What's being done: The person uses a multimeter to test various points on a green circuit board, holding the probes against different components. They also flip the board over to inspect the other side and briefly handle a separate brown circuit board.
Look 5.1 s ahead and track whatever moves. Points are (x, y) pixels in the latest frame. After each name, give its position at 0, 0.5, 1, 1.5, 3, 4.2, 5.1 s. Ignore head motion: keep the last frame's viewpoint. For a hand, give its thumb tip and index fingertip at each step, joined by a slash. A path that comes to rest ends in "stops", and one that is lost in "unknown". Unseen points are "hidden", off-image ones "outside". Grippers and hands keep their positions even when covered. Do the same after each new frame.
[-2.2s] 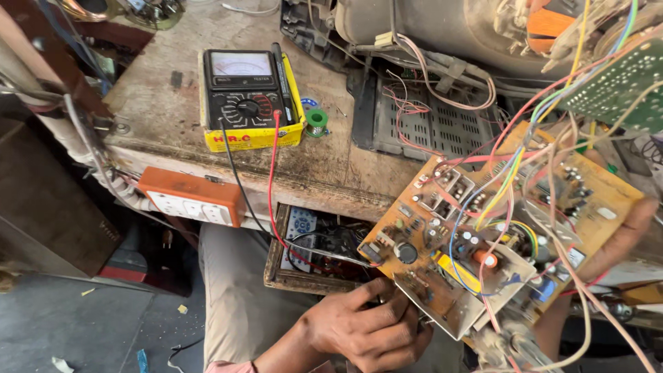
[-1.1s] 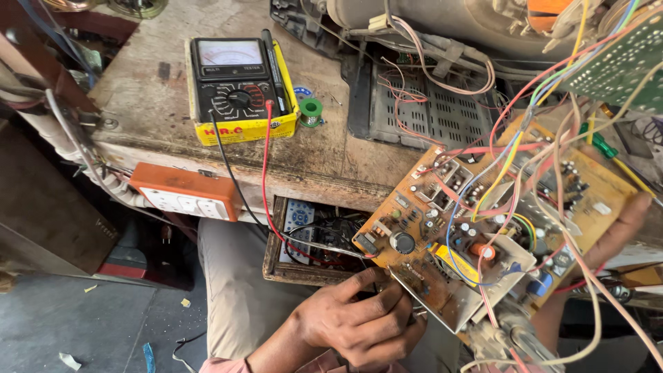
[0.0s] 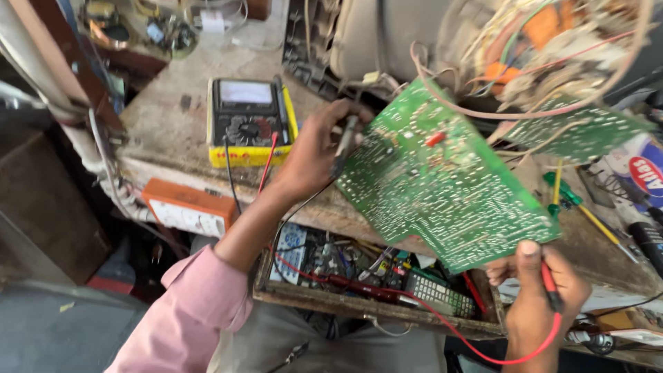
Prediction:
green and brown circuit board: (443, 181) (434, 186) (429, 173) stops
red multimeter probe: (549, 282) (550, 291) (563, 313) (459, 267) (263, 146) (407, 230) (404, 228)
grey-black multimeter probe: (345, 145) (339, 188) (267, 277) (275, 278) (256, 275) (338, 238) (345, 235)
left hand: (363, 137)/(366, 118) (339, 172)/(336, 150) (300, 245)/(303, 230) (308, 250)/(310, 236) (284, 242)/(284, 227) (360, 216)/(352, 199) (367, 216)/(361, 199)
right hand: (529, 244)/(507, 249) (526, 266)/(517, 268) (546, 312)/(539, 292) (444, 234)/(441, 221) (247, 117)/(259, 124) (388, 205)/(387, 200) (386, 201)/(386, 197)

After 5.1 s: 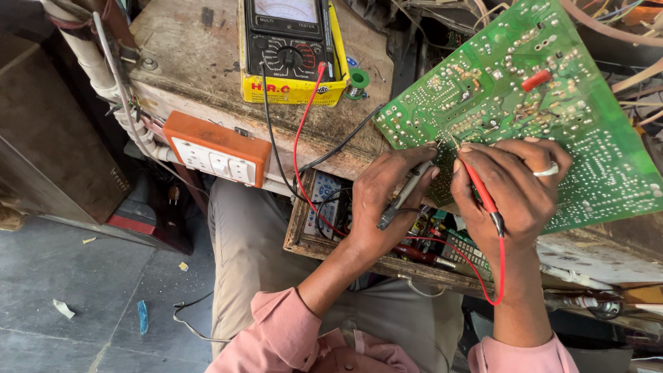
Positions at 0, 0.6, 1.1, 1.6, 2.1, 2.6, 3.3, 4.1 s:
left hand: (434, 174)/(431, 152) (436, 174)/(434, 151) (437, 172)/(434, 151) (440, 169)/(439, 148) (440, 168)/(437, 148) (440, 165)/(437, 144) (443, 165)/(443, 143) (444, 164)/(442, 142)

